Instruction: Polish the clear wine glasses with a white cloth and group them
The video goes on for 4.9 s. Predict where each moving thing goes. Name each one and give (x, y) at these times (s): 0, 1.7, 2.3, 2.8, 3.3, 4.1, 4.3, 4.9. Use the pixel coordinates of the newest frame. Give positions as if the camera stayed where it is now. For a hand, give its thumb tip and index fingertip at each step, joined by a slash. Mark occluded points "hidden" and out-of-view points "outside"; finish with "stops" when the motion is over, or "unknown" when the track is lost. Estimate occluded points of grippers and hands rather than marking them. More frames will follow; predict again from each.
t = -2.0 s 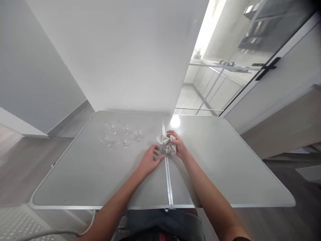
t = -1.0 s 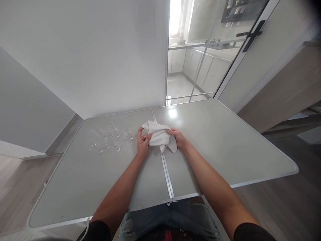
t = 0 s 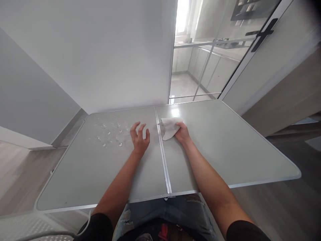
white cloth: (170, 128) hidden (166, 125) (164, 124) (163, 125) (162, 131) (165, 128) (159, 129)
clear wine glass: hidden (161, 133) (161, 133) (160, 131) (160, 132) (160, 133) (160, 133) (157, 128)
left hand: (147, 130)/(144, 125) (162, 137)/(158, 126) (162, 137)/(158, 127) (162, 136)/(157, 126) (162, 137)/(157, 129) (162, 137)/(157, 130) (162, 137)/(157, 130) (155, 133)/(157, 133)

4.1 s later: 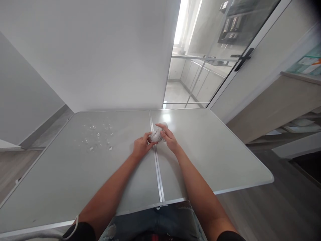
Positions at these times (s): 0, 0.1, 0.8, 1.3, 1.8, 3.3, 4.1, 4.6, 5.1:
white cloth: (157, 136) (160, 133) (155, 133) (161, 132) (154, 144) (160, 143) (153, 144) (157, 137) (157, 136)
clear wine glass: (154, 137) (154, 137) (151, 132) (154, 138) (155, 135) (157, 139) (147, 136) stops
left hand: (156, 141)/(151, 134) (156, 142)/(152, 134) (150, 138)/(152, 138) (150, 141)/(152, 140) (156, 146)/(155, 145) (155, 147)/(156, 149) (153, 139)/(150, 134) (150, 139)/(148, 130) (146, 137)/(147, 129)
right hand: (161, 132)/(156, 125) (161, 132)/(161, 122) (165, 128)/(156, 129) (151, 139)/(151, 128) (159, 135)/(156, 128) (164, 128)/(160, 133) (153, 137)/(151, 127) (156, 141)/(151, 136) (154, 141)/(151, 136)

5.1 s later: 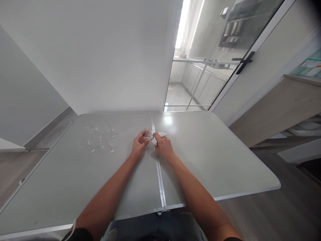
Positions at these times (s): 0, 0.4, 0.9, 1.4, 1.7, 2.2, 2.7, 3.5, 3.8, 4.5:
white cloth: (158, 139) (155, 149) (155, 146) (158, 140) (168, 136) (160, 138) (158, 141) (163, 142) (160, 152) (183, 142)
clear wine glass: (148, 137) (149, 138) (149, 138) (150, 138) (146, 134) (149, 137) (146, 137) (144, 138) (146, 138) (185, 127)
left hand: (148, 140)/(148, 132) (145, 138)/(150, 133) (147, 139)/(151, 133) (151, 140)/(150, 133) (147, 137)/(141, 131) (151, 141)/(147, 133) (148, 140)/(145, 133) (146, 136)/(144, 135) (150, 140)/(148, 136) (151, 137)/(151, 139)
right hand: (155, 144)/(152, 139) (150, 146)/(151, 145) (151, 145)/(151, 144) (151, 142)/(152, 138) (169, 130)/(168, 128) (162, 132)/(160, 128) (161, 132)/(157, 127) (162, 133)/(159, 131) (152, 143)/(151, 140) (184, 131)/(183, 131)

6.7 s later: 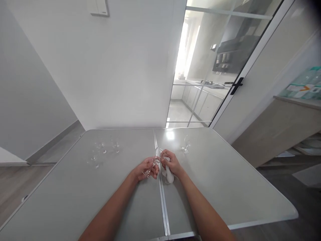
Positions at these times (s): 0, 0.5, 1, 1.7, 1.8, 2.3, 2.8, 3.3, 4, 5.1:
white cloth: (168, 171) (161, 162) (157, 163) (169, 148) (168, 146) (164, 156) (161, 163) (161, 160) (164, 165) (162, 160)
clear wine glass: (153, 166) (152, 158) (144, 155) (149, 153) (151, 150) (154, 157) (156, 161) (157, 158) stops
left hand: (152, 162)/(160, 160) (158, 159)/(155, 156) (151, 154)/(148, 154) (153, 155)/(149, 149) (155, 156)/(148, 148) (157, 163)/(155, 153) (159, 168)/(158, 156) (157, 164)/(156, 153) (160, 167)/(159, 156) (157, 164)/(157, 155)
right hand: (162, 158)/(162, 155) (164, 157)/(166, 147) (163, 154)/(159, 153) (172, 148)/(175, 151) (168, 152)/(171, 153) (165, 156)/(168, 156) (163, 159)/(161, 152) (164, 155)/(162, 148) (166, 158)/(164, 152) (166, 153)/(163, 145)

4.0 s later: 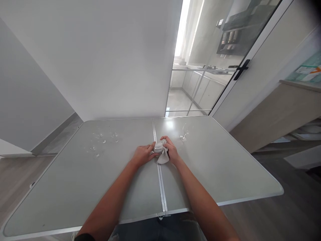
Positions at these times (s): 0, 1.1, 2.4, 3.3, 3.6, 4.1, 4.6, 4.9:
white cloth: (161, 153) (160, 148) (158, 135) (152, 140) (158, 148) (161, 135) (161, 147) (152, 148)
clear wine glass: (156, 149) (156, 148) (154, 143) (155, 147) (160, 151) (154, 148) (157, 147) (153, 142)
left hand: (158, 154)/(156, 144) (155, 152)/(155, 144) (156, 147)/(150, 148) (156, 152)/(150, 154) (158, 156)/(148, 156) (154, 145)/(149, 149) (157, 153)/(150, 153) (153, 145)/(149, 145)
right hand: (164, 146)/(161, 141) (164, 142)/(161, 134) (156, 149)/(151, 141) (156, 149)/(150, 146) (162, 142)/(157, 144) (159, 146)/(154, 139) (166, 139)/(159, 139) (156, 143)/(152, 142)

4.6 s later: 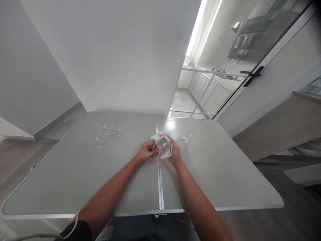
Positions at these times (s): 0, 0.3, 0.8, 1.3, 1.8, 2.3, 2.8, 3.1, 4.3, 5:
white cloth: (164, 145) (154, 145) (154, 146) (153, 152) (155, 152) (157, 150) (157, 155) (157, 147) (163, 142) (163, 141)
clear wine glass: (160, 145) (156, 139) (156, 137) (151, 139) (150, 139) (150, 137) (151, 139) (151, 138) (151, 142) (151, 142)
left hand: (160, 151)/(152, 150) (156, 142)/(151, 142) (155, 142)/(155, 144) (149, 139)/(153, 134) (147, 139)/(151, 134) (147, 138)/(149, 133) (148, 140)/(151, 134) (151, 141)/(150, 133) (157, 144)/(153, 142) (157, 145)/(154, 143)
right hand: (170, 137)/(162, 137) (160, 140)/(155, 139) (157, 143)/(156, 141) (153, 147)/(154, 149) (155, 145)/(155, 148) (158, 144)/(157, 145) (156, 147)/(155, 149) (156, 146)/(156, 145) (159, 141)/(161, 140) (160, 141)/(161, 138)

